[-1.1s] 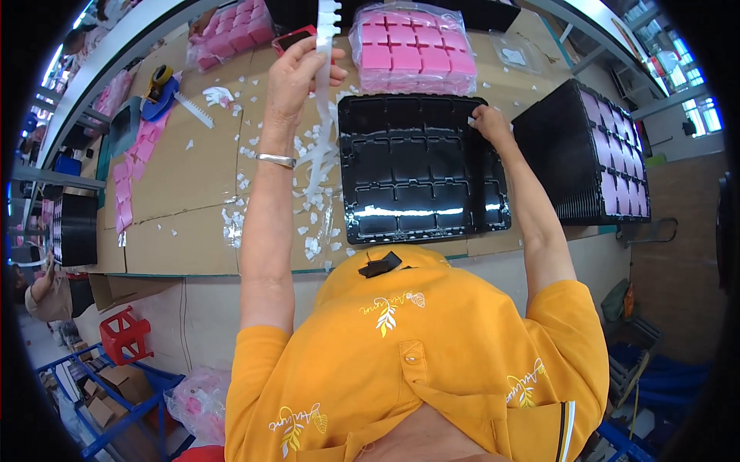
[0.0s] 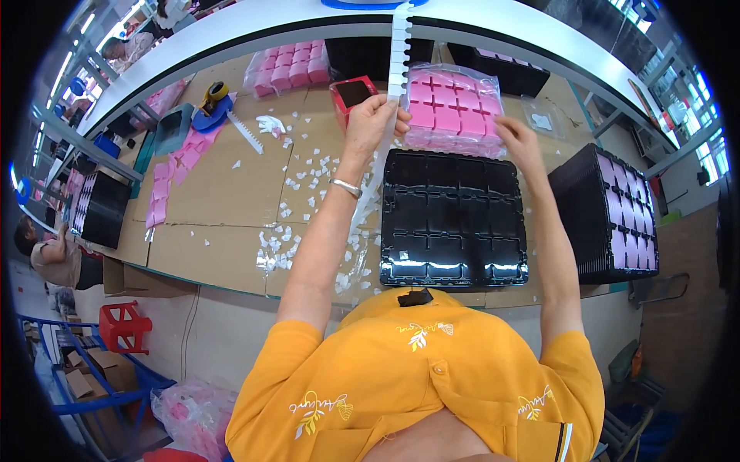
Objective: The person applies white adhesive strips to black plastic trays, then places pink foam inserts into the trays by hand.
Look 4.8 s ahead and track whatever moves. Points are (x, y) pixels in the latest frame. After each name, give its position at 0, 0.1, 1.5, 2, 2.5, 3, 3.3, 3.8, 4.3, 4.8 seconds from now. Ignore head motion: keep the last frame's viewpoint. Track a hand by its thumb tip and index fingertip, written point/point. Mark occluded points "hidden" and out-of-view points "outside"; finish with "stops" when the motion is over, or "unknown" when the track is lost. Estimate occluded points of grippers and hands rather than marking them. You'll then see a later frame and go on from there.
long white adhesive tab strip: (391, 115) (390, 113) (376, 112) (370, 121) (382, 108) (376, 112) (391, 125) stops
small white adhesive tab: hidden hidden hidden hidden (392, 81) (424, 97) (514, 213) (506, 260) (503, 261) (500, 261)
left hand: (393, 101)/(401, 104) (392, 100)/(401, 103) (379, 95)/(379, 92) (376, 95)/(379, 92) (385, 96)/(390, 93) (372, 101)/(367, 92) (348, 146)/(341, 134) (456, 242)/(468, 233) (498, 267)/(506, 261) (504, 264)/(500, 261)
right hand: (499, 127)/(494, 122) (447, 101)/(443, 95) (504, 181)/(506, 181) (505, 172)/(512, 167) (392, 80)/(394, 83) (430, 98)/(433, 106) (515, 212)/(518, 217) (517, 259)/(526, 258) (527, 277)/(530, 280) (514, 283)/(517, 286)

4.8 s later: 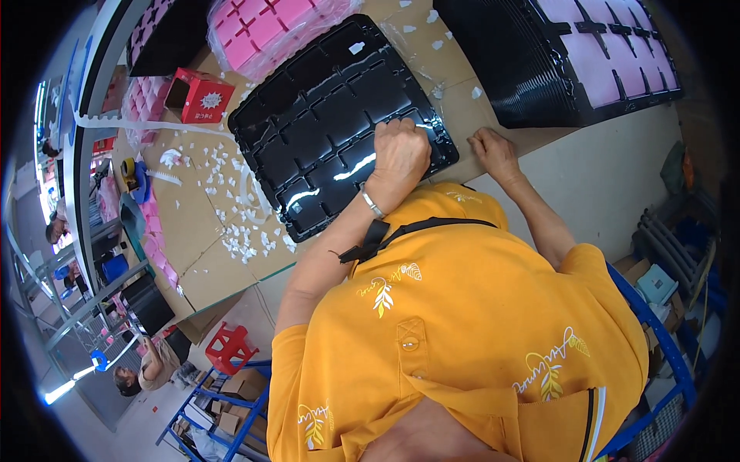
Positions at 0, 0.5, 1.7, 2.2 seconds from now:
left hand: (423, 141)/(416, 140) (407, 147)/(404, 145) (365, 48)/(359, 51) (364, 45)/(356, 49)

